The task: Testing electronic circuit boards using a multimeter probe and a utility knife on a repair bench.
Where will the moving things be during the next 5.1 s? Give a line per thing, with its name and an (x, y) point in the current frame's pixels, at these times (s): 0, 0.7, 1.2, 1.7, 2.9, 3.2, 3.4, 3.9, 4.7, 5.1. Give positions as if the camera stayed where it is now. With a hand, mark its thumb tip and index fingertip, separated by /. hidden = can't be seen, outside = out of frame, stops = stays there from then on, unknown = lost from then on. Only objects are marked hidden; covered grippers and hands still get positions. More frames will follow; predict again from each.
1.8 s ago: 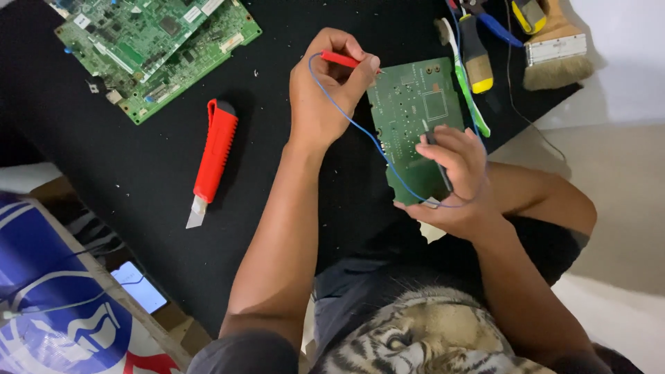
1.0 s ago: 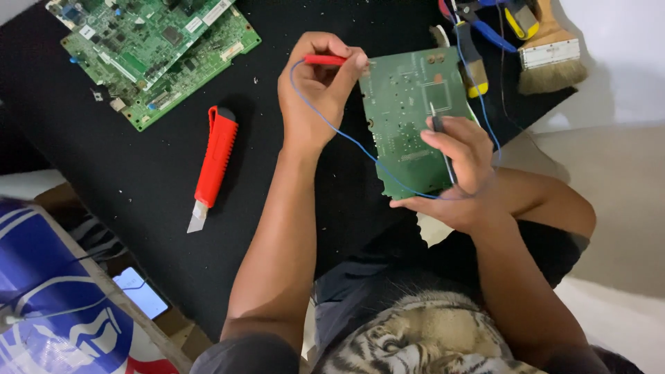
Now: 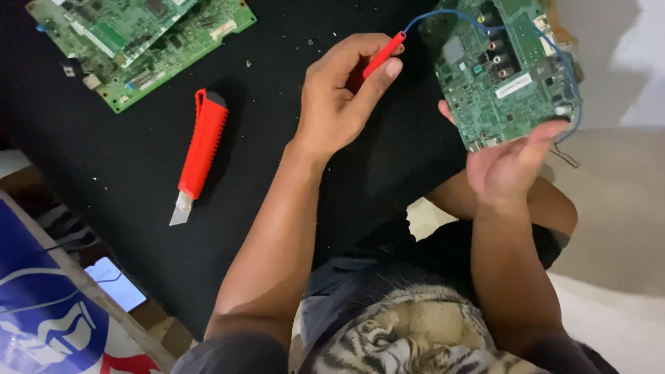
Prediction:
green circuit board with silver heatsink: (497, 64) (490, 63) (472, 52) (473, 53) (465, 57) (466, 59) (467, 62) (446, 59) (460, 64) (432, 62)
red multimeter probe with blue wire: (382, 56) (403, 88) (426, 112) (428, 112) (410, 95) (400, 84) (397, 81) (395, 83) (392, 81) (382, 59)
left hand: (394, 65)/(399, 52) (426, 110)/(411, 106) (439, 150)/(445, 118) (436, 146)/(443, 121) (427, 105)/(427, 105) (417, 90)/(423, 89) (414, 88)/(422, 84) (413, 88)/(420, 82) (409, 85)/(418, 79) (392, 68)/(397, 82)
right hand: (559, 128)/(534, 57) (539, 140)/(512, 76) (509, 127)/(503, 88) (509, 123)/(502, 97) (474, 119)/(490, 89) (472, 127)/(498, 79) (469, 131)/(497, 82) (471, 121)/(458, 73) (458, 133)/(496, 76) (429, 138)/(461, 121)

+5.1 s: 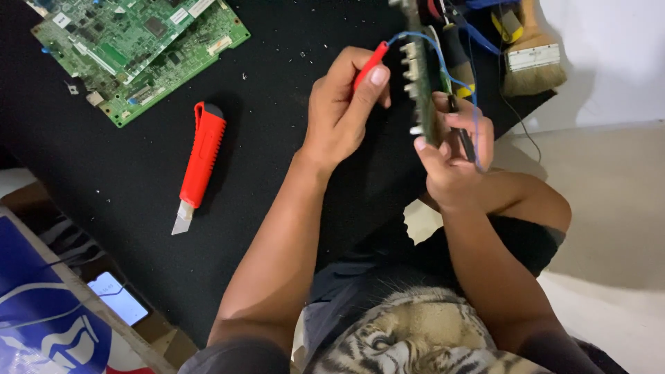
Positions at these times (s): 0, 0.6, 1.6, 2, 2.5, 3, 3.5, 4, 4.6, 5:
green circuit board with silver heatsink: (420, 68) (403, 71) (401, 75) (381, 92) (367, 90) stops
red multimeter probe with blue wire: (370, 65) (358, 73) (354, 62) (345, 70) (332, 80) (369, 60) (374, 71) (379, 103) (363, 131) (353, 140)
black multimeter probe: (461, 130) (444, 140) (442, 147) (432, 165) (423, 160) (429, 143) (433, 156) (444, 149) (440, 151) (429, 152)
left hand: (380, 73)/(385, 86) (372, 113)/(362, 91) (376, 65)/(360, 77) (346, 52)/(353, 66) (301, 71)/(335, 51) (384, 66)/(373, 53) (392, 81)/(385, 62) (399, 108)/(393, 98) (391, 133)/(392, 128) (370, 139)/(382, 142)
right hand: (420, 139)/(449, 121) (411, 134)/(428, 132) (402, 139)/(415, 137) (391, 161)/(444, 177) (387, 182)/(404, 146) (423, 137)/(421, 116) (409, 144)/(407, 142) (426, 139)/(417, 137) (418, 138)/(416, 136) (408, 144)/(405, 142)

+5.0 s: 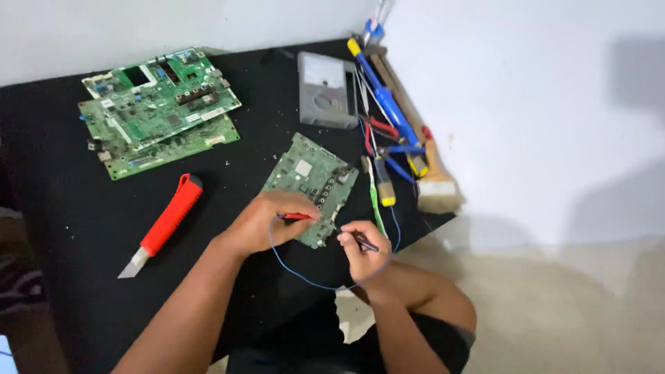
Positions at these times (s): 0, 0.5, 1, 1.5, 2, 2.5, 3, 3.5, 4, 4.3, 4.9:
left hand: (311, 218)/(319, 220) (297, 219)/(312, 212) (319, 220)/(323, 217) stops

